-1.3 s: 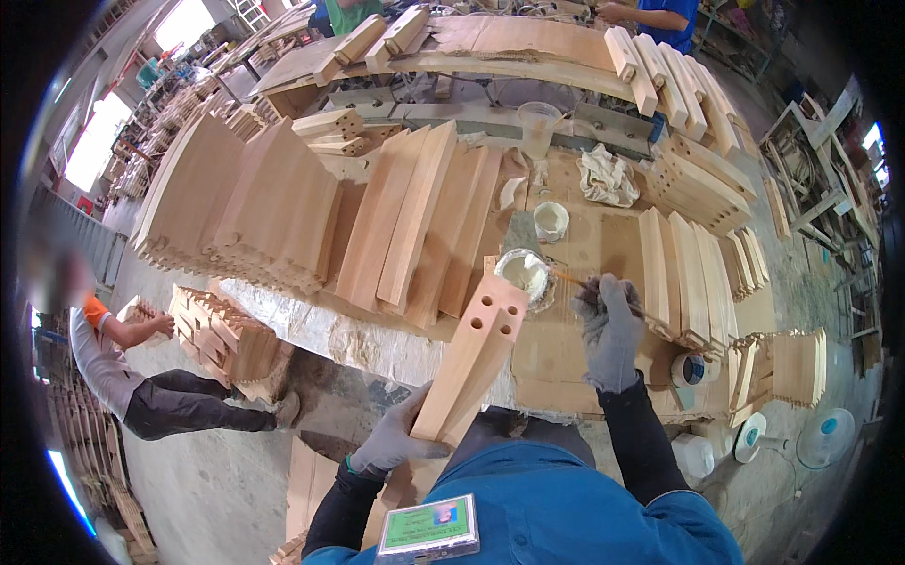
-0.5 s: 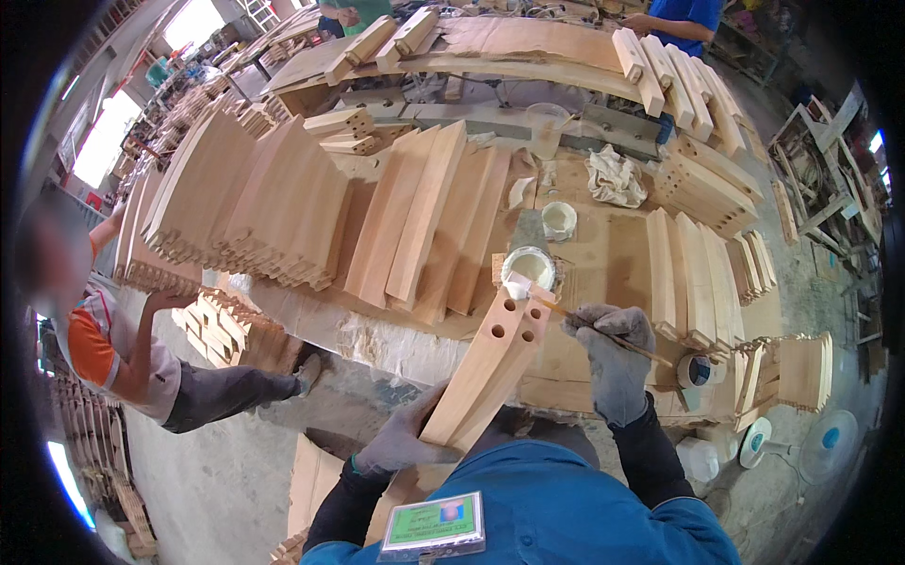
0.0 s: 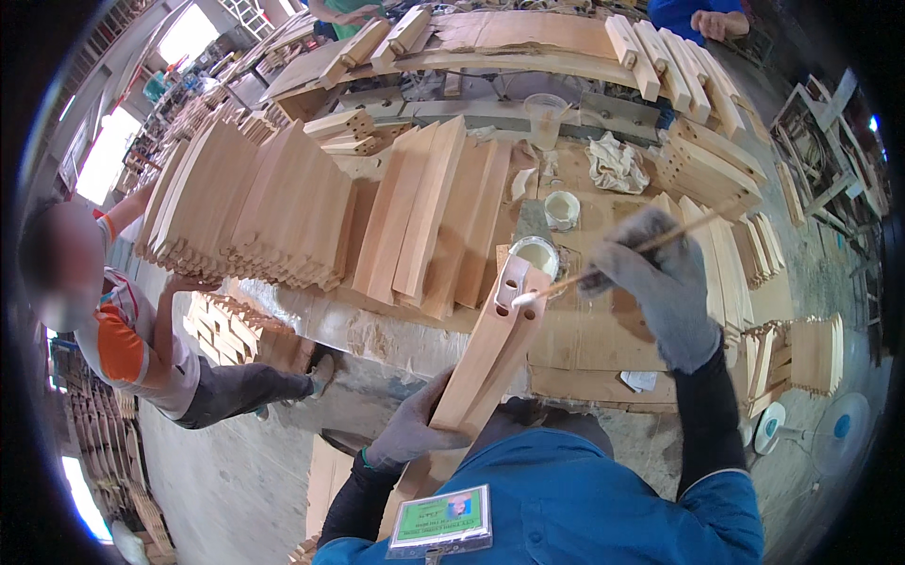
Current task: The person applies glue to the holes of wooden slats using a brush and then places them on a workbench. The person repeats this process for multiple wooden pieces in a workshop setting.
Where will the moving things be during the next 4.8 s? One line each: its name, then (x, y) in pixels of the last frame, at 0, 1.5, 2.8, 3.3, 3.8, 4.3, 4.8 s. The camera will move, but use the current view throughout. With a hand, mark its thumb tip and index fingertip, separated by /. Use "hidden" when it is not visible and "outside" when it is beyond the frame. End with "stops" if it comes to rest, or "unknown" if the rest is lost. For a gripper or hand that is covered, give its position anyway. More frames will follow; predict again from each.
thin wooden glue brush: (629, 254) (589, 299) (584, 268) (597, 273) (604, 276) (600, 284) (619, 271)
pair of drilled wooden slats: (488, 353) (489, 333) (425, 353) (431, 348) (468, 339) (472, 340) (475, 341)
left hand: (473, 443)/(461, 368) (474, 431)/(462, 359) (436, 432)/(416, 377) (439, 428)/(419, 371) (459, 429)/(437, 358) unknown
right hand: (607, 252)/(615, 255) (577, 304)/(593, 305) (565, 269)/(570, 268) (595, 267)/(589, 266) (615, 262)/(609, 267) (593, 287)/(606, 280) (620, 268)/(624, 268)

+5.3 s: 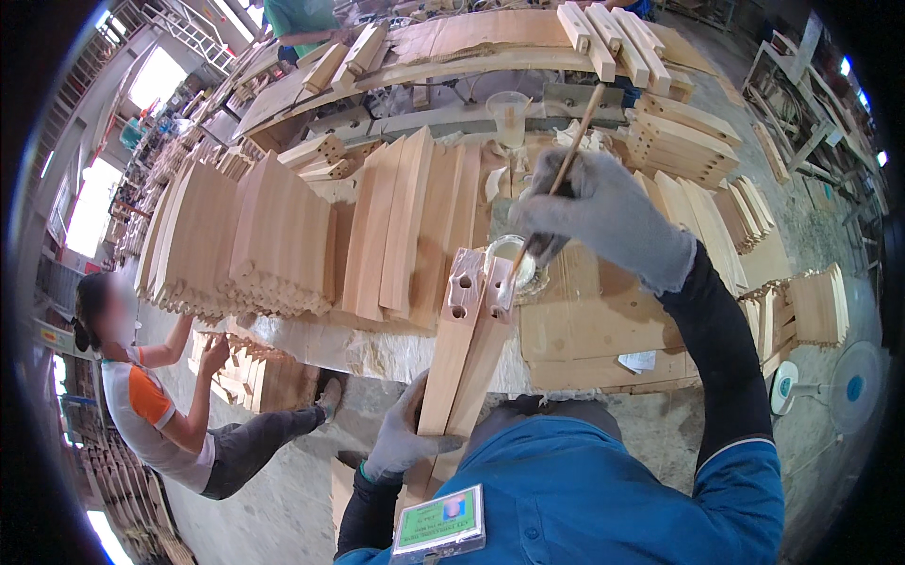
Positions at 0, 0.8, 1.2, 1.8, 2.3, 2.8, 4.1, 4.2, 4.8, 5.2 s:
thin wooden glue brush: (557, 181) (632, 231) (680, 281) (560, 386) (444, 240) hidden hidden hidden (603, 261) (555, 260)
pair of drilled wooden slats: (464, 353) (475, 354) (520, 366) (409, 265) (373, 145) (373, 53) (373, 62) stops
pair of drilled wooden slats: hidden hidden hidden hidden hidden hidden (279, 233) (283, 238) (354, 315) (390, 363)
left hand: (464, 444)/(438, 371) (486, 452)/(451, 377) (538, 467)/(497, 389) (461, 303)/(414, 250) (356, 153)/(361, 129) (332, 285)/(340, 270) (279, 293)/(297, 279) (277, 290)/(303, 274) (326, 336)/(368, 300) (402, 417)/(395, 376)
right hand: (520, 217)/(537, 222) (625, 225)/(639, 227) (663, 289)/(682, 279) (533, 407)/(526, 330) (404, 247)/(422, 196) (367, 66)/(374, 65) (274, 239)/(290, 241) (279, 244)/(294, 248) (581, 259)/(579, 252) (535, 266)/(538, 260)

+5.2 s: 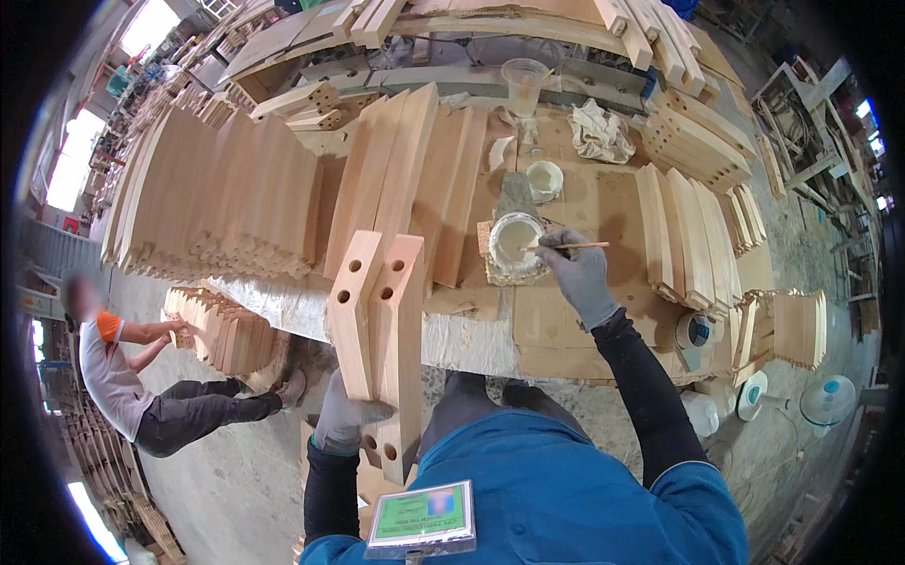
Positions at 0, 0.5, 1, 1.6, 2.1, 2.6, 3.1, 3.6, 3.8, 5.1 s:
thin wooden glue brush: (566, 247) (579, 251) (594, 253) (600, 286) (584, 335) (593, 252) (617, 246) (623, 228) (614, 226) (605, 260)
pair of drilled wooden slats: (379, 346) (397, 353) (460, 329) (483, 340) (477, 345) (480, 358) (487, 356) (480, 350) (457, 345) (447, 330)
left hand: (392, 409)/(383, 359) (404, 415)/(391, 361) (459, 400)/(441, 324) (474, 417)/(461, 327) (469, 422)/(454, 334) (474, 426)/(463, 337) (485, 430)/(464, 340) (478, 419)/(462, 335) (457, 412)/(440, 336) (447, 397)/(427, 321)
right hand: (543, 250)/(547, 244) (567, 246)/(566, 241) (601, 241)/(593, 242) (582, 283)/(600, 281) (560, 336)/(582, 328) (537, 298)/(557, 292) (567, 294)/(585, 276) (578, 259)/(586, 250) (589, 230)/(592, 228) (596, 242)/(589, 243)

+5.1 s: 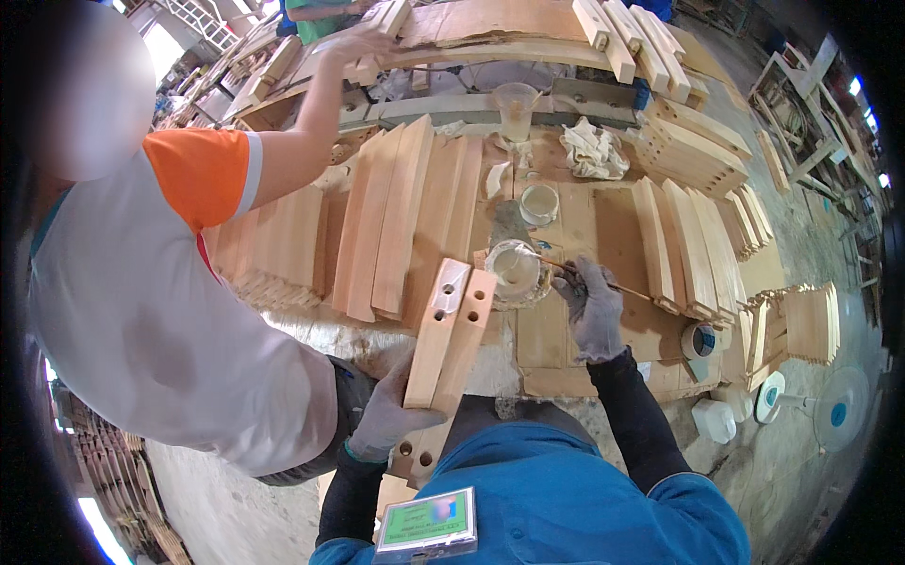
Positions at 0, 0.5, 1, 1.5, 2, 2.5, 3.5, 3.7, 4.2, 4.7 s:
thin wooden glue brush: (597, 280) (595, 303) (607, 355) (690, 304) (723, 300) (722, 365) (700, 345) (696, 338) (660, 285) (434, 245)
pair of drilled wooden slats: (445, 356) (470, 371) (491, 391) (566, 420) (612, 432) (601, 414) (632, 411) (620, 406) (532, 360) (313, 164)
left hand: (446, 419)/(427, 348) (464, 434)/(444, 352) (480, 447)/(459, 362) (514, 459)/(498, 368) (541, 463)/(525, 370) (536, 443)/(518, 355) (549, 448)/(542, 350) (545, 444)/(535, 346) (510, 405)/(486, 312) (379, 192)/(376, 172)
right hand: (587, 263)/(580, 265) (589, 299)/(596, 298) (601, 357)/(620, 348) (643, 344)/(659, 332) (684, 332)/(698, 321) (700, 370)/(715, 361) (680, 340)/(694, 339) (667, 340)/(690, 338) (645, 288)/(643, 266) (388, 278)/(430, 199)

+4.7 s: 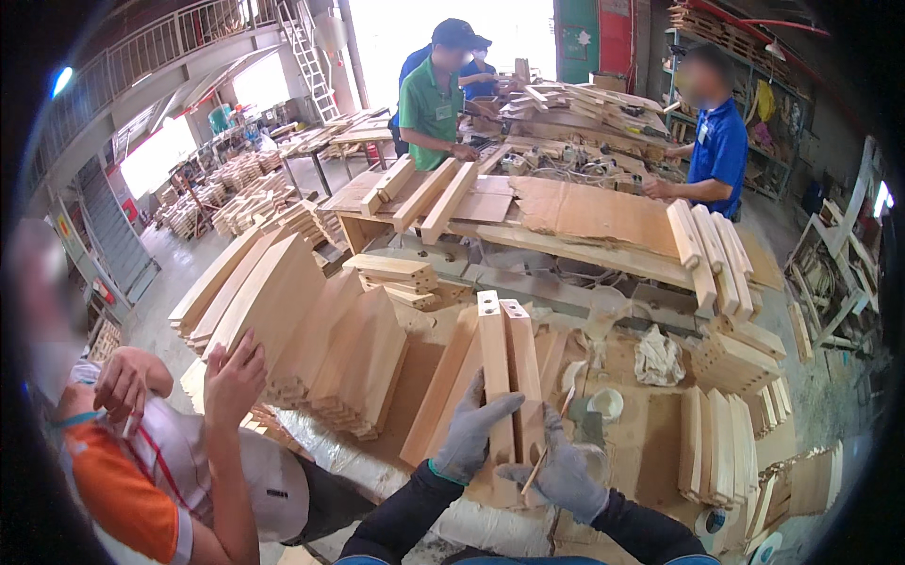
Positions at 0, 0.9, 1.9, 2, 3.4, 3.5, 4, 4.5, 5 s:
thin wooden glue brush: (546, 449) hidden (428, 195) (455, 216) (747, 506) (742, 509) (707, 537) (697, 554) (678, 555)
pair of drilled wooden slats: (511, 388) (477, 193) (449, 187) (440, 189) (462, 201) stops
pair of drilled wooden slats: (486, 383) (486, 383) (486, 383) (486, 383) (486, 383) (486, 383) (486, 386) (502, 376) (487, 428)
left hand: (519, 399)/(504, 368) (249, 363)/(284, 355) (213, 358)/(242, 350) (470, 442)/(459, 405) (493, 515)/(450, 501) (479, 503)/(444, 492) (490, 466)/(465, 457) (503, 442)/(465, 407) (481, 489)/(473, 462)
right hand: (503, 470)/(547, 406) (475, 197)/(484, 193) (425, 195)/(429, 173) (457, 232)/(449, 207) (729, 523)/(736, 499) (725, 526)/(733, 502) (692, 545)/(703, 522) (675, 564)/(690, 542) (660, 561)/(677, 540)

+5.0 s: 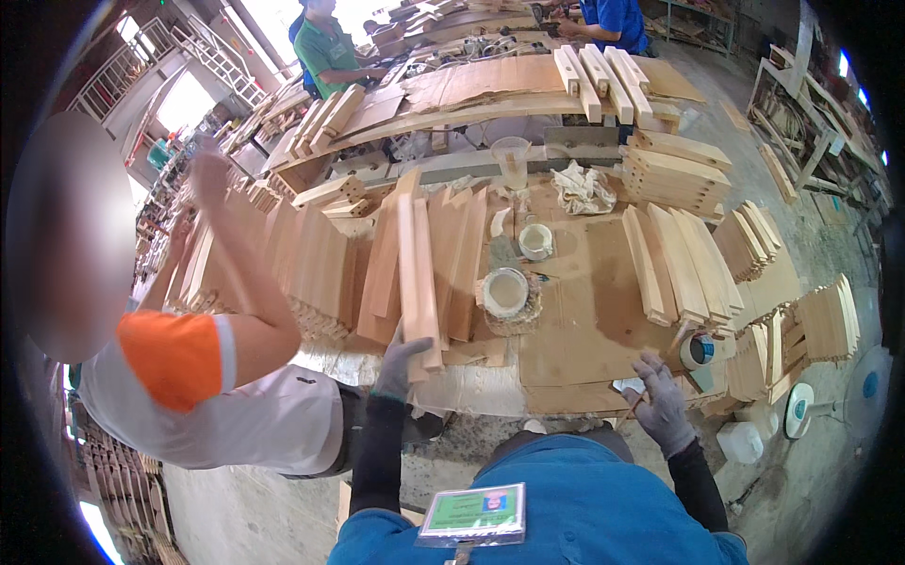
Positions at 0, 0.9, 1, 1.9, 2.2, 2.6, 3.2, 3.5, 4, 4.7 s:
thin wooden glue brush: (648, 384) hidden hidden (601, 271) (542, 278) (545, 286) (562, 288) (612, 300) (690, 304) (714, 303)
pair of drilled wooden slats: (417, 285) (676, 256) (663, 277) (526, 421) (504, 438) (490, 428) (481, 398) (522, 379) (594, 370) (606, 366)
left hand: (420, 339)/(414, 320) (654, 369)/(626, 302) (665, 351)/(634, 294) (538, 496)/(519, 445) (511, 507)/(497, 464) (493, 501)/(484, 453) (492, 462)/(469, 408) (522, 458)/(505, 394) (584, 457)/(568, 386) (606, 452)/(583, 381)
right hand: (628, 394)/(638, 365) (672, 300)/(686, 270) (654, 319)/(681, 282) (596, 272)/(594, 267) (532, 285)/(534, 282) (532, 288)/(533, 288) (564, 280)/(558, 279) (620, 286)/(618, 291) (684, 307)/(694, 301) (720, 300)/(726, 295)

